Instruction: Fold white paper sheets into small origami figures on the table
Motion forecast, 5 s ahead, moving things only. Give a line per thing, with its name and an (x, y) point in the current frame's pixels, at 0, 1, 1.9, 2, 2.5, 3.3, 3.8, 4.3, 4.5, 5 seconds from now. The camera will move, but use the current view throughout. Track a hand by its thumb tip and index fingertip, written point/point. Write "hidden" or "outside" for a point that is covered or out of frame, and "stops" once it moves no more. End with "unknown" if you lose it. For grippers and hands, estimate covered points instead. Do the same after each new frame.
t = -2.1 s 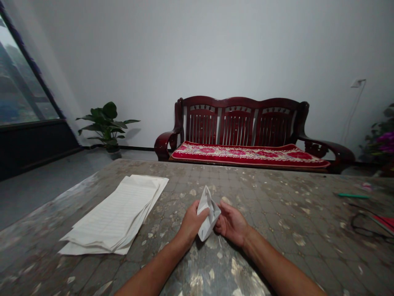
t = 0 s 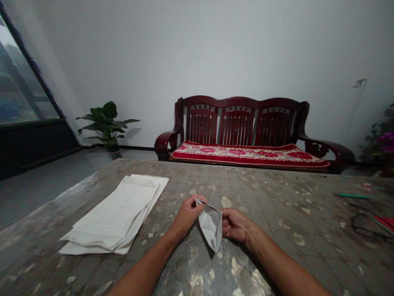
white folded paper boat: (211, 225) (204, 209) (208, 211) (208, 212) (207, 211) (210, 208) (213, 211) (214, 212) (213, 210) (211, 207)
left hand: (205, 205)/(206, 204) (196, 206)/(197, 206) (196, 209)/(197, 211) (196, 209)/(197, 210) (195, 208)/(196, 209) (199, 209)/(199, 206) (199, 208)/(199, 206) (197, 206)/(198, 205) (196, 204)/(197, 204) (195, 201)/(196, 202)
right hand: (214, 215)/(217, 215) (210, 219)/(209, 219) (216, 218)/(214, 210) (217, 217)/(215, 211) (220, 218)/(217, 217) (228, 213)/(221, 200) (235, 215)/(224, 204) (234, 217)/(224, 209) (236, 217)/(225, 204) (236, 214)/(226, 210)

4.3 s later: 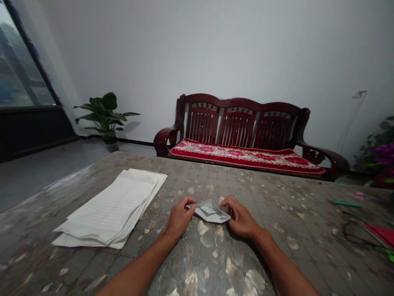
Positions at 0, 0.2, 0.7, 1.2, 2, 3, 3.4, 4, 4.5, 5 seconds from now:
white folded paper boat: (211, 212) (210, 210) (209, 207) (209, 208) (210, 207) (210, 207) (212, 199) (256, 183) stops
left hand: (195, 205)/(195, 204) (194, 203)/(194, 203) (193, 200)/(193, 201) (193, 200)/(194, 201) (194, 197)/(194, 200) (193, 197)/(192, 196) (190, 193)/(190, 191) (194, 198)/(194, 198) stops
right hand: (231, 218)/(222, 210) (232, 218)/(223, 205) (232, 215)/(223, 211) (232, 215)/(224, 214) (231, 213)/(223, 204) (230, 214)/(223, 207) (231, 204)/(228, 206) (265, 193)/(262, 192) (264, 196)/(261, 192) (262, 197)/(258, 191)

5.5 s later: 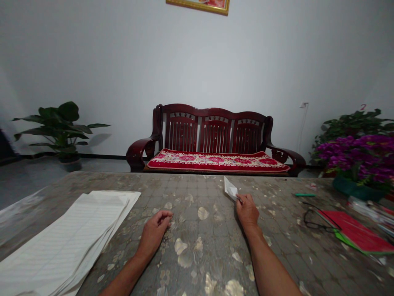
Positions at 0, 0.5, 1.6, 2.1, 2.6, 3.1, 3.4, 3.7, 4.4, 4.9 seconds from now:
creased white lined paper sheet: (63, 240) (63, 240) (63, 240) (63, 240) (59, 247) (77, 238) (142, 222) (175, 219) (196, 225) (193, 248)
left hand: (171, 217)/(172, 216) (171, 217)/(172, 217) (105, 228)/(96, 218) (94, 214)/(107, 200) (107, 207)/(116, 203) (116, 192)/(119, 194) (129, 176)/(131, 177) (150, 188)/(150, 189) (169, 222)/(174, 215) (154, 259)/(170, 248)
right hand: (239, 200)/(236, 195) (239, 200)/(238, 193) (207, 214)/(204, 211) (208, 213)/(206, 211) (210, 212)/(207, 211) (210, 212)/(207, 212) (209, 210)/(206, 207) (213, 229)/(210, 204) (217, 229)/(212, 219) (228, 249)/(218, 245)

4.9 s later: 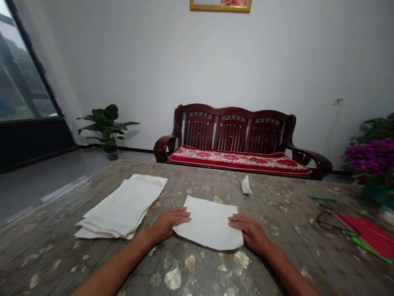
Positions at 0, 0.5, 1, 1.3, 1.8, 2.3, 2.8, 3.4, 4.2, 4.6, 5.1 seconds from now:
creased white lined paper sheet: (209, 223) (211, 211) (212, 212) (214, 208) (210, 220) (209, 221) (213, 220) (211, 216) (210, 210) stops
left hand: (180, 227)/(191, 221) (187, 209)/(184, 217) (189, 207)/(185, 212) (192, 212)/(191, 209) (188, 205)/(188, 197) (178, 214)/(189, 205) (188, 227)/(198, 212) (189, 225)/(194, 220) (186, 210)/(181, 215) (184, 211)/(182, 214) (192, 217)/(197, 215)
right hand: (238, 230)/(229, 226) (234, 218)/(235, 225) (236, 214)/(236, 217) (240, 210)/(238, 215) (240, 214)/(240, 199) (238, 221)/(230, 218) (238, 221)/(232, 217) (236, 223)/(234, 223) (235, 212)/(238, 215) (235, 212)/(238, 214) (236, 213)/(236, 205)

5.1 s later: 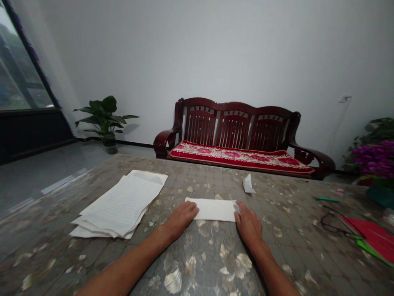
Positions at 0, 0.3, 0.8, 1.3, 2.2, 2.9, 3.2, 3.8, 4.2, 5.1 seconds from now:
left hand: (193, 215)/(198, 214) (200, 213)/(202, 210) (210, 216)/(208, 202) (204, 214)/(206, 201) (205, 210)/(207, 200) (217, 220)/(219, 205) (211, 216)/(214, 204) (203, 210)/(203, 198) (203, 201)/(203, 191) (192, 199)/(190, 186)
right hand: (238, 213)/(237, 204) (236, 214)/(234, 209) (230, 216)/(223, 213) (207, 211)/(208, 201) (231, 213)/(228, 202) (215, 206)/(215, 197) (211, 209)/(214, 199) (221, 209)/(225, 199) (224, 205)/(229, 195) (242, 207)/(243, 201)

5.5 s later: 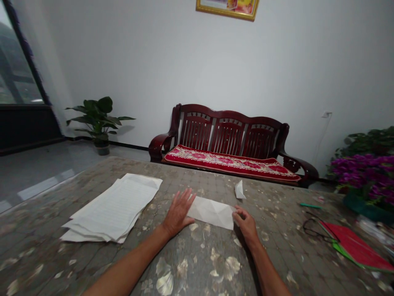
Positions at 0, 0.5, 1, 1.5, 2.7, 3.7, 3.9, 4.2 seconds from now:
creased white lined paper sheet: (211, 212) (217, 205) (209, 228) (208, 218) (204, 205) stops
left hand: (194, 218)/(195, 195) (200, 203)/(205, 205) (190, 222)/(194, 226) (193, 222)/(198, 221) (190, 216)/(187, 218) (193, 205)/(192, 194) (193, 200)/(189, 191) (193, 196)/(189, 187)
right hand: (234, 212)/(233, 216) (233, 213)/(231, 216) (227, 227)/(220, 213) (223, 226)/(219, 221) (221, 201)/(221, 211) (222, 212)/(220, 202) stops

